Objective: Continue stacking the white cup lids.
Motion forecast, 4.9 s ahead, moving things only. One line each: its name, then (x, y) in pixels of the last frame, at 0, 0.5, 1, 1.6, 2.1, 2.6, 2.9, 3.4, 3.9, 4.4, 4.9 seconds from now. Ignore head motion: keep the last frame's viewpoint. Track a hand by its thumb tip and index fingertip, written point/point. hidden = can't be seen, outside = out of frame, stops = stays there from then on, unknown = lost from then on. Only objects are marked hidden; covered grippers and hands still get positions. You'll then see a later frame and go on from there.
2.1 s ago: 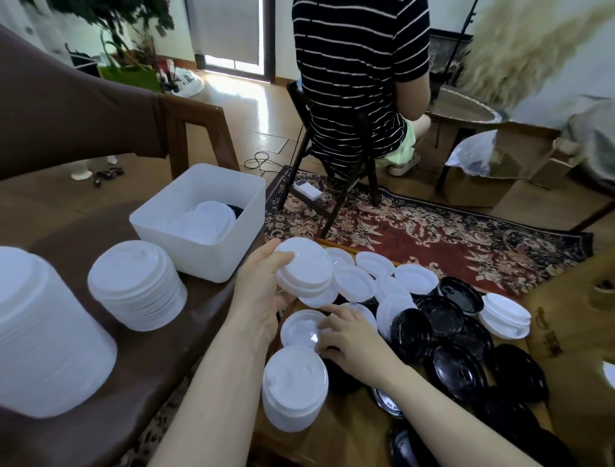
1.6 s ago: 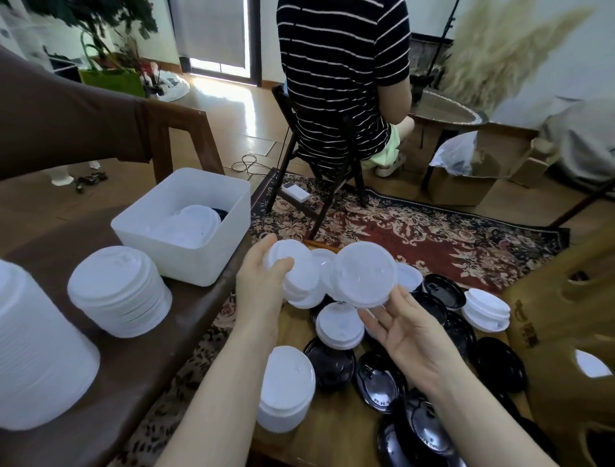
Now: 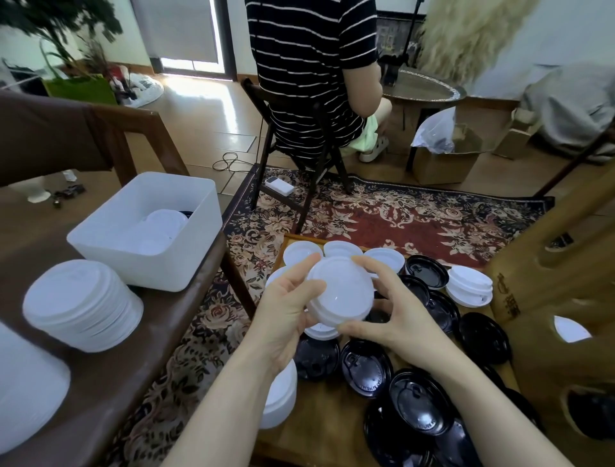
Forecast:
stack of white cup lids: (338, 295) (275, 279) (272, 281) (315, 297) (322, 303) (332, 300) (331, 299) (286, 283) (292, 288) (311, 300) (316, 300)
white cup lid: (341, 287) (276, 271) (273, 272) hidden hidden hidden hidden hidden hidden hidden hidden
white cup lid: (322, 331) (318, 314) (319, 299) (330, 292) (337, 306) (337, 295) (336, 293) (288, 275) (294, 280) (313, 294) hidden
black cup lid: (381, 311) (381, 311) hidden hidden hidden hidden hidden (377, 313) (425, 298) (410, 290) hidden
left hand: (325, 283)/(322, 255) (263, 266)/(256, 249) (256, 270)/(259, 253) (314, 278)/(310, 260) (329, 280)/(329, 271) (325, 279)/(326, 256) (320, 277)/(322, 254) (279, 266)/(269, 245) (283, 269)/(276, 253) (307, 286)/(299, 264) (310, 278)/(309, 263)
right hand: (338, 327)/(347, 260) (321, 335)/(321, 306) (332, 318)/(330, 303) (334, 312)/(341, 313) (337, 336)/(344, 320) (326, 329)/(345, 275) (323, 328)/(340, 270) (361, 329)/(367, 281) (406, 294)/(416, 267) (363, 322)/(371, 271) (339, 320)/(351, 265)

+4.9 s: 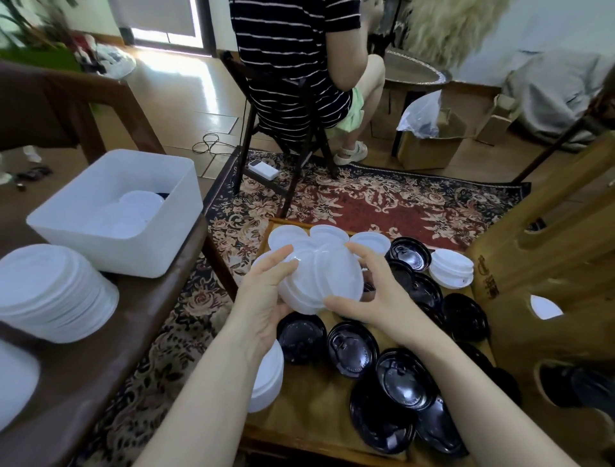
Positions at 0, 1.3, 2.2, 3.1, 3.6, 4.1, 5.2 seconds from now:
stack of white cup lids: (303, 284) (273, 276) (286, 280) (333, 301) (342, 302) (349, 303) (353, 291)
white cup lid: (339, 275) (274, 265) (285, 268) hidden hidden hidden hidden
white cup lid: hidden (346, 262) (357, 291) (348, 293) (350, 293) (357, 292) (362, 284)
left hand: (297, 261)/(295, 247) (272, 265)/(265, 239) (285, 269)/(280, 245) (335, 263)/(337, 249) (334, 276)/(341, 253) (343, 283)/(346, 258) (338, 272)/(338, 255)
right hand: (326, 303)/(338, 248) (341, 269)/(347, 244) (349, 311)/(356, 265) (328, 318)/(330, 259) (327, 323)/(331, 258) (341, 326)/(337, 263) (343, 315)/(353, 248)

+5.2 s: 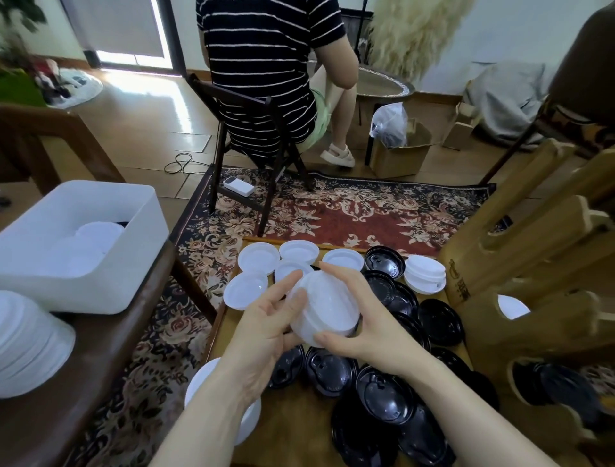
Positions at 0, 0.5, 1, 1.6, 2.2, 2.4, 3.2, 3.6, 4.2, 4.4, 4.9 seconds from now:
stack of white cup lids: (322, 310) (321, 305) (320, 299) (332, 296) (336, 310) (335, 314) (326, 315) (328, 315) (315, 302) stops
white cup lid: (425, 269) (422, 269) (417, 276) (347, 290) (351, 294) (349, 301) (338, 307) (336, 307) (320, 294) stops
white cup lid: (424, 285) (424, 285) (424, 285) (424, 285) (424, 285) (424, 285) (424, 285) (424, 285) (418, 280) (420, 279) (417, 271)
left hand: (304, 293)/(307, 274) (315, 293)/(307, 270) (311, 289)/(307, 266) (337, 288)/(328, 262) (328, 294)/(329, 276) (322, 297)/(326, 278) (314, 295)/(312, 268) (325, 304)/(318, 273) (309, 294)/(300, 267) stops
right hand: (313, 336)/(320, 266) (411, 262)/(427, 239) (410, 288)/(421, 256) (359, 247)/(352, 265) (337, 325)/(341, 267) (340, 312)/(340, 268) (315, 327)/(324, 271) (319, 336)/(322, 271) (422, 289)/(417, 277) (420, 293)/(417, 289) (427, 273)/(426, 276)

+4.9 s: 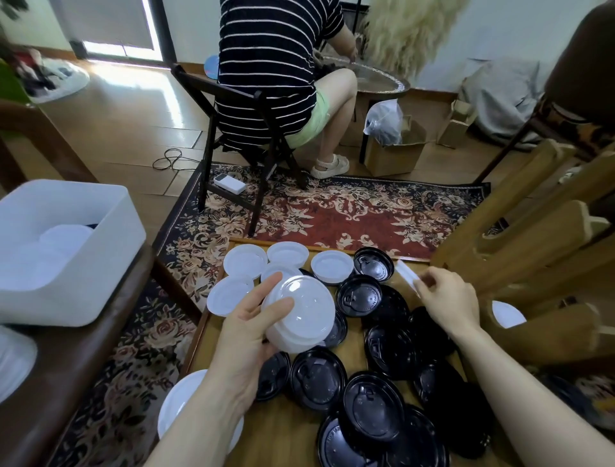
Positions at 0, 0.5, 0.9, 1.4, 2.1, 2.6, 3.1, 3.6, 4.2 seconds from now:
stack of white cup lids: (299, 314) (288, 315) (290, 316) (295, 325) (309, 323) (306, 328) (258, 304) (260, 307) (276, 316)
white cup lid: (409, 276) (330, 288) (315, 300) (325, 315) (319, 319) (310, 323) (254, 293) (254, 297) hidden
white cup lid: (332, 266) (332, 266) (332, 266) (332, 266) (332, 266) (332, 266) (327, 266) (330, 259) (318, 280)
left hand: (292, 304)/(286, 274) (288, 299)/(273, 272) (284, 300)/(274, 272) (293, 306)/(288, 279) (286, 299)/(299, 281) (310, 317)/(298, 283) (256, 288)/(240, 264) (260, 291)/(244, 268) (284, 297)/(264, 272)
right hand: (419, 278)/(418, 281) (354, 296)/(343, 280) (339, 302)/(336, 286) (317, 348)/(317, 280) (302, 344)/(322, 281) (303, 357)/(306, 291) (334, 277)/(333, 269) (345, 259)/(342, 263) (338, 296)/(334, 282)

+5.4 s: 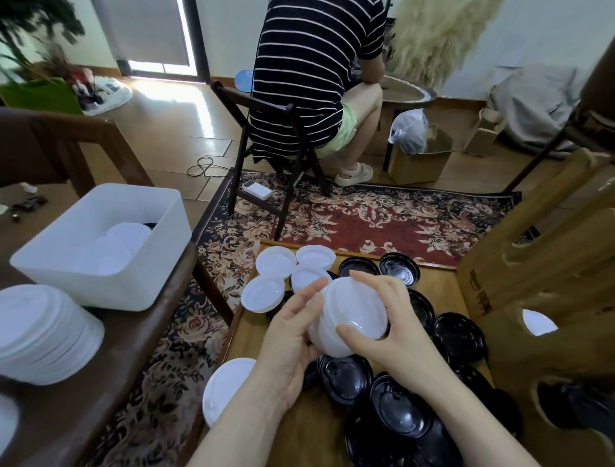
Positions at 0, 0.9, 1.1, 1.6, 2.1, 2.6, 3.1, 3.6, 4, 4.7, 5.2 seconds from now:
stack of white cup lids: (341, 319) (338, 317) (338, 316) (335, 321) (332, 324) (330, 317) (252, 298) (271, 300) (281, 308) (334, 336) (337, 331)
white cup lid: (356, 310) (350, 310) (351, 309) (348, 314) (345, 319) (334, 306) (252, 285) (272, 288) (282, 297) hidden hidden
white cup lid: (308, 277) (308, 277) (308, 277) (308, 277) (308, 277) (308, 277) (307, 282) (349, 265) (349, 316) (358, 323) (352, 321)
black cup lid: hidden hidden hidden hidden hidden hidden hidden (336, 284) (342, 327) hidden hidden
left hand: (325, 297)/(332, 283) (321, 300)/(329, 281) (322, 298)/(329, 280) (315, 298)/(325, 283) (318, 292)/(327, 282) (332, 302)/(324, 278) (252, 278)/(239, 260) (271, 284)/(260, 262) (280, 291)/(269, 267) (336, 313)/(333, 287) (336, 303)/(332, 286)
right hand: (340, 333)/(348, 275) (329, 322)/(357, 281) (331, 320)/(355, 278) (328, 328)/(347, 282) (320, 340)/(343, 282) (319, 348)/(334, 275) (306, 302)/(310, 284) (355, 282)/(351, 287) (345, 334)/(362, 334) (369, 293)/(356, 285) (343, 322)/(345, 274)

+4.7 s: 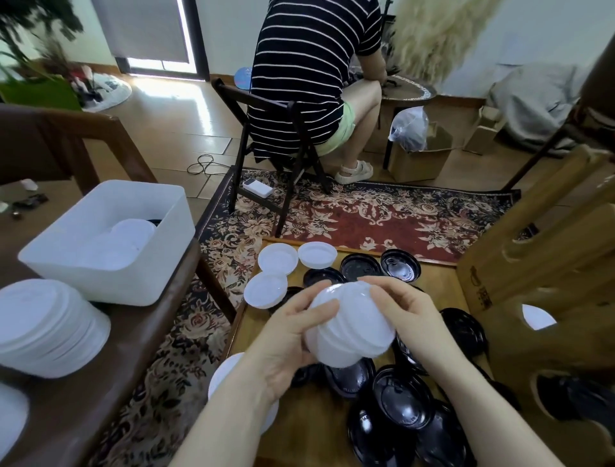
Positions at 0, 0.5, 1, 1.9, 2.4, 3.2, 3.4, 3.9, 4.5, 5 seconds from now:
stack of white cup lids: (338, 329) (340, 325) (347, 325) (340, 312) (269, 297) (277, 290) (284, 296) (303, 304) (333, 325) (330, 315)
white cup lid: (361, 317) (356, 315) (361, 315) (346, 301) (271, 284) (278, 277) (285, 283) hidden hidden hidden
white cup lid: (317, 254) (317, 254) (317, 254) (317, 254) (314, 254) (333, 241) (349, 250) (342, 290) (360, 307) (349, 304)
left hand: (340, 307)/(336, 282) (340, 297)/(335, 281) (330, 300)/(336, 285) (343, 296)/(331, 272) (272, 279)/(265, 257) (279, 270)/(271, 254) (284, 275)/(277, 257) (317, 280)/(296, 260) (326, 297)/(335, 282) (312, 284)/(323, 274)
right hand: (372, 288)/(359, 280) (347, 316)/(348, 269) (361, 343)/(345, 279) (336, 337)/(351, 261) (326, 272)/(322, 256) (348, 244)/(345, 241) (370, 244)/(360, 241) (367, 296)/(353, 278) (363, 348)/(349, 268) (342, 333)/(346, 271)

